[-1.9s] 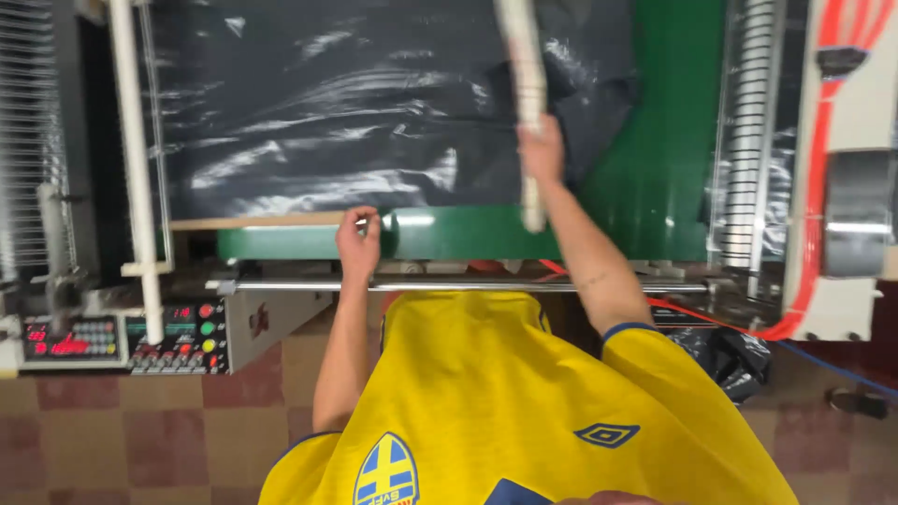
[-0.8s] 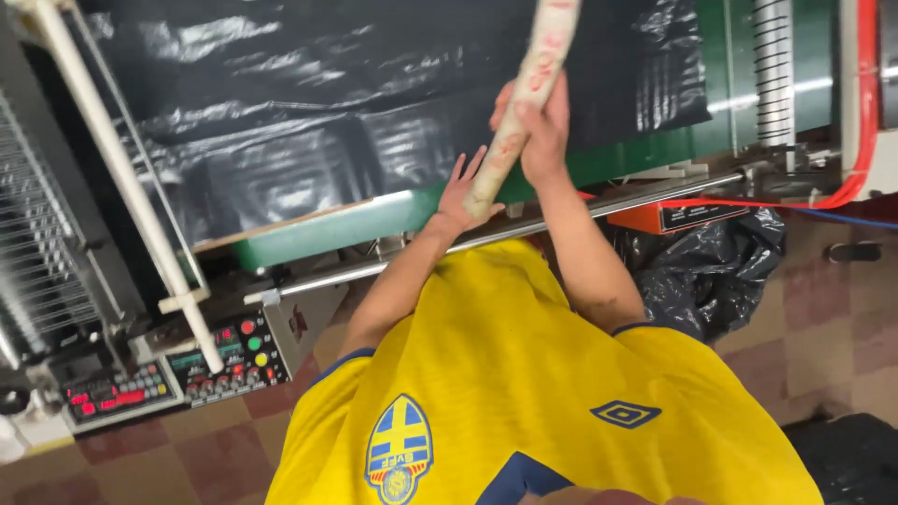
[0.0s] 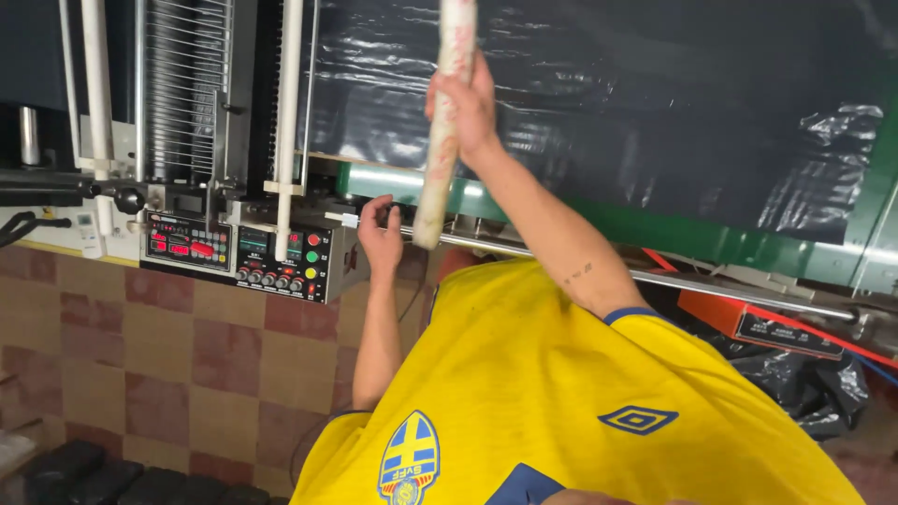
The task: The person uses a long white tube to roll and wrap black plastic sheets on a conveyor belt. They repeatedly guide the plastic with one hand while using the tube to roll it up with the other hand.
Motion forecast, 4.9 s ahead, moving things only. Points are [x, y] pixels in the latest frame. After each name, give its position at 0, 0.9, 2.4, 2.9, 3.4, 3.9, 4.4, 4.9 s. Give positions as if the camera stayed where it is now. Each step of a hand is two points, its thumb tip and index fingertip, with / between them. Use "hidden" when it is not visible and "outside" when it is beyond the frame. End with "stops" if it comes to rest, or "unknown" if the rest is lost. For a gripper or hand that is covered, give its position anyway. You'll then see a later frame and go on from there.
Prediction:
long white tube with red writing: [450, 98] [879, 166] [691, 174] [817, 68] [493, 65] [547, 76] [876, 115] [605, 11]
black plastic sheets: [582, 98] [672, 80] [566, 81] [556, 89] [578, 79] [578, 79] [567, 69] [563, 84]
left hand: [392, 209]/[390, 199] [621, 209]/[634, 182] [459, 220]/[463, 208] [549, 206]/[550, 180] [420, 204]/[417, 188] [441, 207]/[441, 198] [553, 195]/[553, 176] [489, 208]/[485, 187]
right hand: [435, 79]/[446, 50] [843, 170]/[879, 168] [702, 137]/[710, 115] [780, 107]/[793, 110] [487, 62]/[493, 58] [551, 65]/[553, 67] [849, 134]/[871, 135] [605, 44]/[587, 46]

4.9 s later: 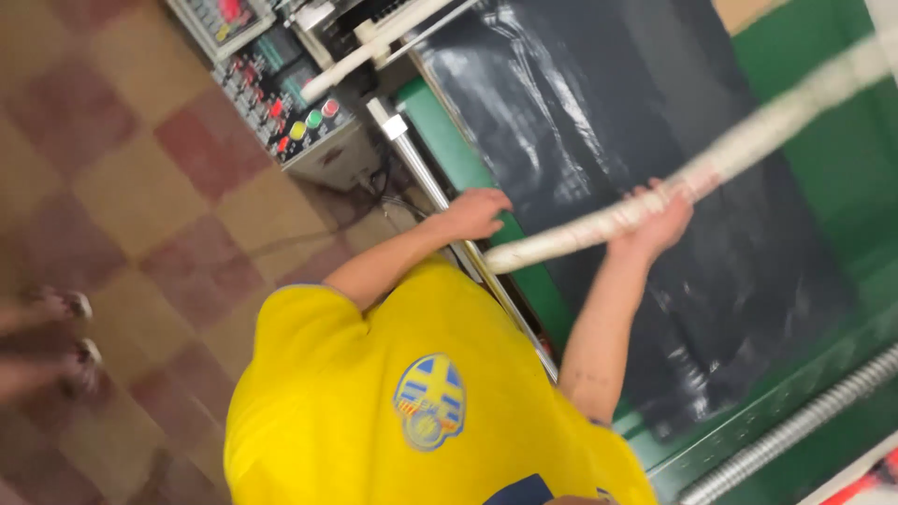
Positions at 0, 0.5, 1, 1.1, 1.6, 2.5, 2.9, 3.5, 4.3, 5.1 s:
long white tube with red writing: [702, 171] [599, 157] [789, 433] [805, 468] outside [716, 281] [705, 302] [749, 317] [681, 303] [683, 285]
black plastic sheets: [631, 189] [651, 225] [648, 203] [649, 207] [632, 226] [695, 240] [637, 200] [645, 211] [634, 216] [671, 218]
left hand: [500, 224]/[510, 207] [487, 180]/[497, 176] [638, 301]/[672, 277] [646, 348]/[688, 328] [650, 365]/[655, 362] [564, 355]/[574, 356] [486, 246]/[496, 234] [508, 227]/[529, 202] [489, 271]/[490, 254] [526, 257]/[539, 240]
right hand: [684, 191]/[667, 181] [611, 134]/[612, 136] [803, 415]/[814, 428] [797, 456]/[811, 471] outside [691, 287]/[744, 278] [707, 295]/[715, 292] [728, 318]/[748, 322] [686, 302]/[687, 302] [677, 278]/[689, 282]

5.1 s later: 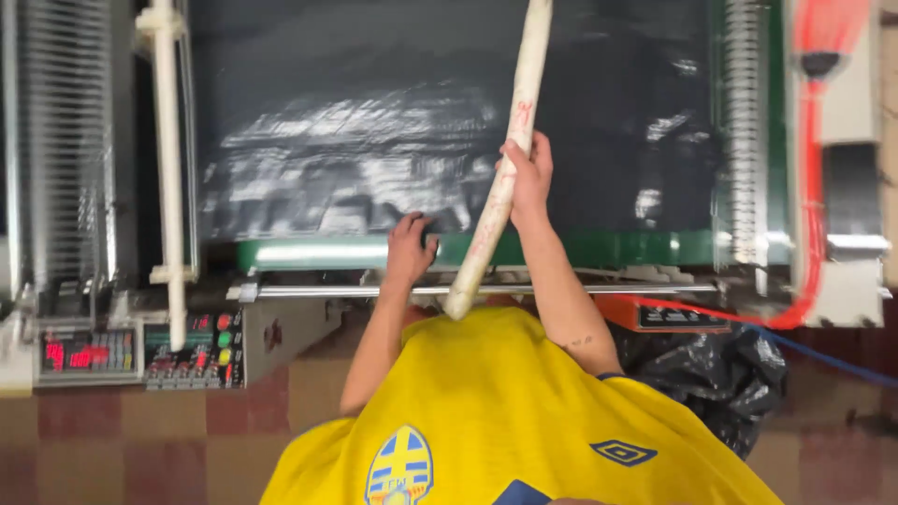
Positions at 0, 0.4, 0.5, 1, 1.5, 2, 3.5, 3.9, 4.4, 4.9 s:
long white tube with red writing: [518, 140] [372, 153] [373, 147] [694, 114] [597, 99] [398, 108] [402, 160] [396, 145] [677, 179] [702, 234]
black plastic sheets: [449, 119] [460, 127] [460, 127] [443, 125] [444, 119] [477, 136] [477, 136] [477, 136] [471, 152] [478, 111]
left hand: [433, 240]/[428, 220] [326, 263]/[321, 252] [338, 265]/[334, 255] [441, 224]/[436, 207] [443, 231]/[435, 207] [353, 221]/[345, 210] [363, 250]/[362, 234] [383, 258]/[378, 245] [477, 272]/[473, 251] [472, 287]/[475, 270]
right hand: [507, 142]/[520, 133] [364, 143]/[368, 127] [365, 135]/[368, 123] [670, 137]/[685, 135] [591, 117]/[607, 103] [401, 133]/[392, 105] [397, 145]/[397, 123] [392, 152]/[399, 133] [672, 167]/[681, 161] [659, 245]/[706, 221]

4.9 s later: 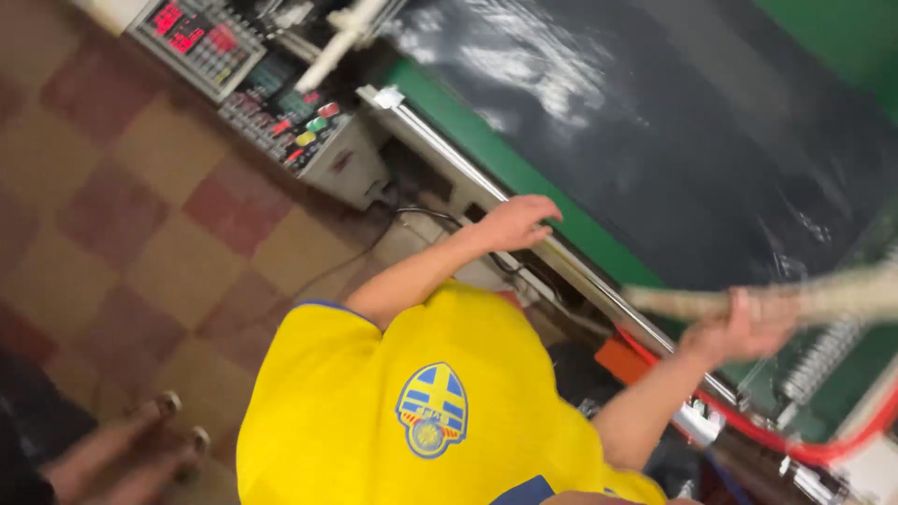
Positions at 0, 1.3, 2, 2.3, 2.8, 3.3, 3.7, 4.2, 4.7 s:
long white tube with red writing: [779, 303] [320, 414] [493, 218] [483, 210] [523, 132] [711, 251] [743, 225] [691, 113] outside
black plastic sheets: hidden hidden hidden hidden [507, 51] [559, 108] [576, 100] [573, 50] [524, 46]
left hand: [545, 232]/[556, 221] [238, 362]/[253, 346] [388, 301]/[400, 307] [438, 255]/[436, 258] [446, 232]/[443, 238] [491, 195]/[501, 189] [534, 243]/[555, 216] [447, 161]/[452, 148] [435, 138]/[439, 137]
right hand: [734, 292]/[789, 296] [316, 416]/[339, 417] [377, 297]/[406, 282] [440, 243]/[468, 219] [517, 115]/[522, 102] [720, 225]/[728, 226] [714, 235]/[738, 229] [693, 109]/[706, 85] [526, 54]/[521, 27]

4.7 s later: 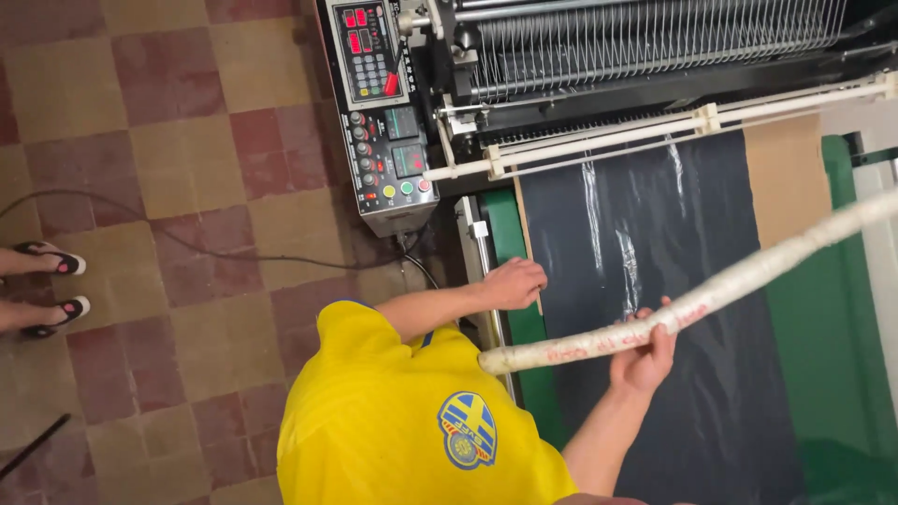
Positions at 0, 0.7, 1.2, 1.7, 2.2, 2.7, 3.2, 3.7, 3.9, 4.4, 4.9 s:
long white tube with red writing: [702, 302] [621, 274] outside [691, 464] [717, 418] [615, 457] outside [719, 463] [705, 386] [662, 425] outside
black plastic sheets: [659, 309] [700, 392] [635, 347] [690, 384] [718, 388] [643, 345] [672, 389] [718, 410] [718, 410] [658, 367] [659, 361]
left hand: [539, 290]/[541, 289] [531, 276]/[543, 271] [540, 348]/[551, 345] [542, 393]/[571, 385] [560, 304]/[579, 300] [552, 349]/[565, 350] [559, 461]/[580, 453] [568, 381]/[579, 382] [563, 306]/[572, 308] [550, 344]/[559, 337] [543, 395]/[563, 383]
right hand: [662, 326]/[670, 300] [620, 276]/[630, 264] outside [650, 477]/[674, 485] [706, 414]/[721, 400] [646, 443]/[652, 454] outside [695, 458]/[711, 460] [692, 381]/[718, 378] [660, 415]/[665, 419] outside

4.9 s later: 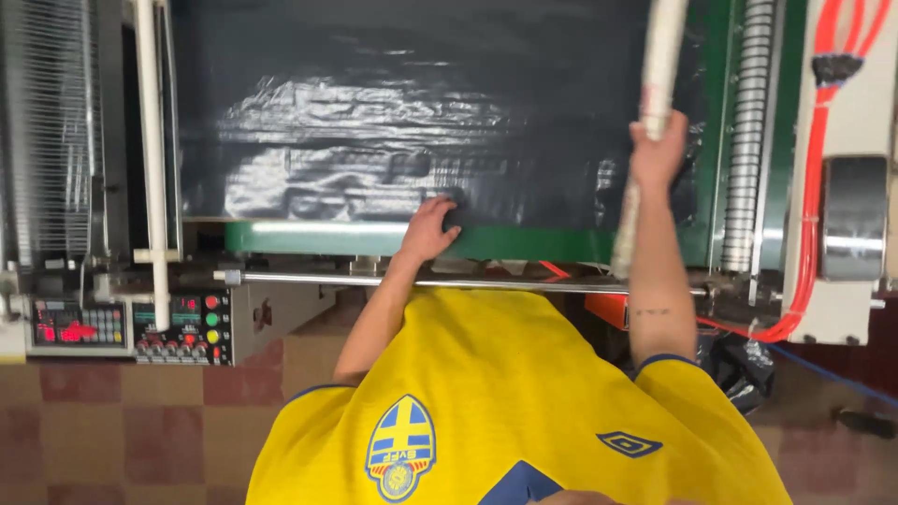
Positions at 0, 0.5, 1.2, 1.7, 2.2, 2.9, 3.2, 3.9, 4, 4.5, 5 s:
long white tube with red writing: [652, 119] [388, 84] [608, 147] [599, 73] [681, 134] [508, 71] [721, 103] [359, 28] [326, 27] [558, 68] [624, 141]
black plastic sheets: [428, 112] [442, 117] [453, 120] [479, 109] [445, 110] [473, 117] [501, 103] [492, 134] [492, 134] [448, 118] [458, 118]
left hand: [459, 230]/[455, 204] [400, 230]/[400, 211] [409, 219]/[409, 215] [490, 226]/[494, 204] [485, 241]/[497, 216] [476, 258]/[484, 244] [485, 234]/[491, 203] [392, 223]/[389, 206] [376, 228]/[373, 212] [407, 233]/[409, 220] [458, 246]/[463, 220]
right hand: [632, 121]/[660, 108] [388, 139]/[404, 110] [600, 128]/[619, 130] [602, 142]/[619, 117] [681, 106]/[702, 108] [523, 131]/[534, 115] [700, 126]/[722, 122] [383, 118]/[383, 94] [346, 125]/[350, 98] [565, 149]/[580, 143] [620, 131]/[638, 128]

